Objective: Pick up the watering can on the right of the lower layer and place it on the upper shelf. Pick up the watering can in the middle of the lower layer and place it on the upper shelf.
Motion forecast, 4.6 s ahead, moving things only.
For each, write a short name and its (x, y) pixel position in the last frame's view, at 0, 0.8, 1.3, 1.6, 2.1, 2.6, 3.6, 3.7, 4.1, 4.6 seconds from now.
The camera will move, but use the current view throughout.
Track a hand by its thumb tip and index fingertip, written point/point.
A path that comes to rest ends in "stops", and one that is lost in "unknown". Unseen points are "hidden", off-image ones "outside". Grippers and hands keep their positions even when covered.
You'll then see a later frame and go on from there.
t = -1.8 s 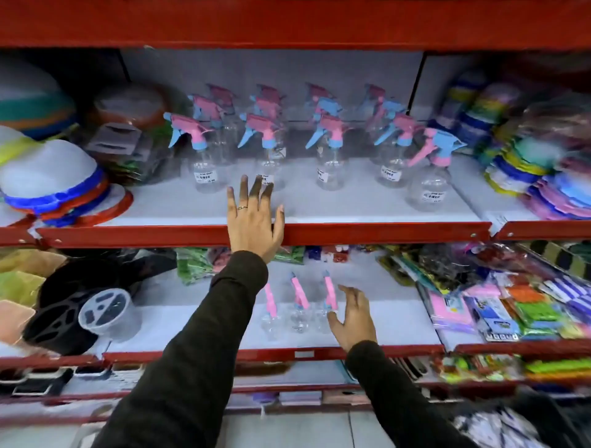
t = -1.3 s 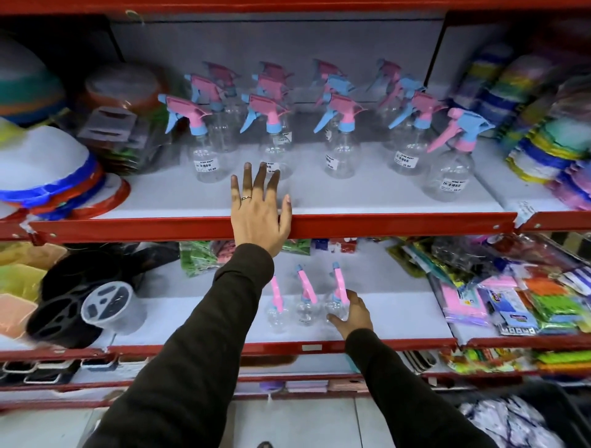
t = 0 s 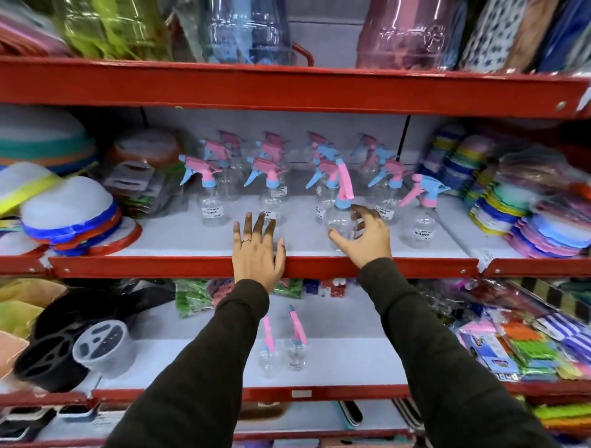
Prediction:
clear spray bottle with pink head: (297, 344) (297, 344) (297, 344) (297, 344) (297, 344) (299, 341) (275, 290) (276, 267) (269, 208) (266, 214)
left hand: (280, 241)/(270, 222) (280, 241)/(271, 222) (280, 241)/(270, 222) (280, 241)/(269, 224) (217, 241)/(211, 219) (180, 241)/(174, 224) (180, 242)/(175, 225) stops
right hand: (331, 231)/(348, 213) (325, 230)/(344, 211) (326, 229)/(347, 210) (327, 229)/(354, 205) (301, 289)/(302, 269) (285, 364)/(300, 341) (251, 315)/(280, 288) (250, 288)/(279, 267) (246, 225)/(274, 207) (244, 228)/(280, 211)

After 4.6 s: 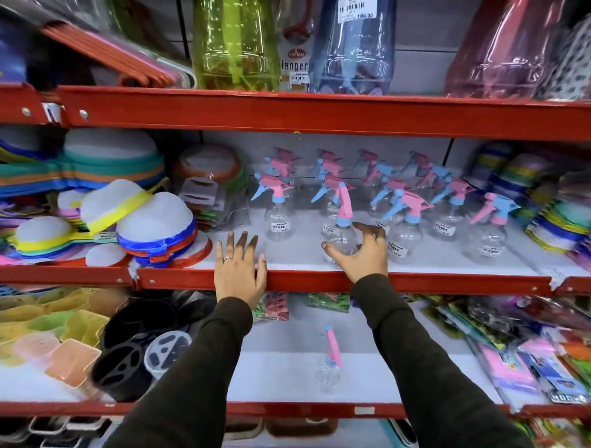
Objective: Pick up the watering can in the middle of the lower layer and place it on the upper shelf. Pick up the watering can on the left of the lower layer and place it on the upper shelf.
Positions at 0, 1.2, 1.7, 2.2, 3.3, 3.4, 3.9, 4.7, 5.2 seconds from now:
clear spray bottle with pink head: (330, 364) (330, 364) (330, 364) (330, 358) (290, 226) (286, 229) (278, 229) stops
left hand: (261, 256)/(253, 243) (261, 257)/(253, 242) (260, 258)/(252, 242) (260, 255)/(253, 238) (247, 255)/(236, 235) (248, 255)/(238, 237) (247, 251)/(239, 235) (246, 255)/(235, 242) (262, 241)/(264, 242)
right hand: (325, 243)/(354, 227) (330, 242)/(361, 222) (328, 330)/(339, 307) (316, 378)/(328, 361) (272, 247)/(300, 230) (268, 247)/(295, 233) (257, 245)/(293, 226) (269, 244)/(287, 226) (282, 252)/(295, 237)

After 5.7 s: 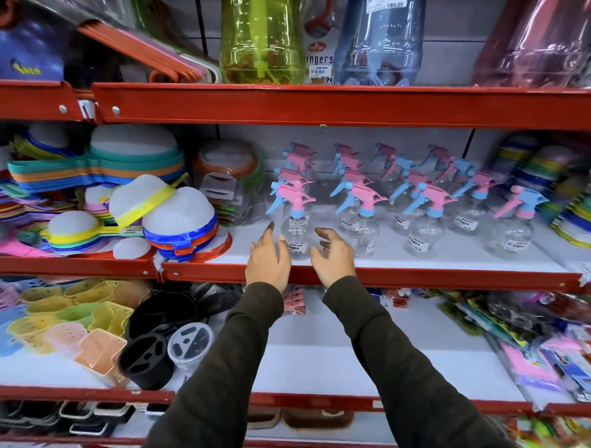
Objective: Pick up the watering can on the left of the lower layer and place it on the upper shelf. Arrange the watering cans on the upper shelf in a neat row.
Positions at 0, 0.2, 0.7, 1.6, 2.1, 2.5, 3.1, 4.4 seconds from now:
clear spray bottle with blue head: (515, 224) (515, 224) (515, 224) (515, 224) (515, 224) (515, 224) (515, 224) (498, 230)
left hand: (282, 238)/(273, 226) (298, 244)/(293, 227) (354, 233)/(352, 238) (381, 245)/(375, 228) (432, 232)/(415, 231) (439, 237)/(428, 241) (458, 244)/(440, 230) (509, 239)/(497, 247)
right hand: (312, 249)/(315, 233) (343, 249)/(344, 232) (374, 245)/(378, 227) (421, 249)/(420, 227) (444, 249)/(445, 227) (451, 255)/(445, 234) (486, 256)/(479, 234) (528, 250)/(517, 238)

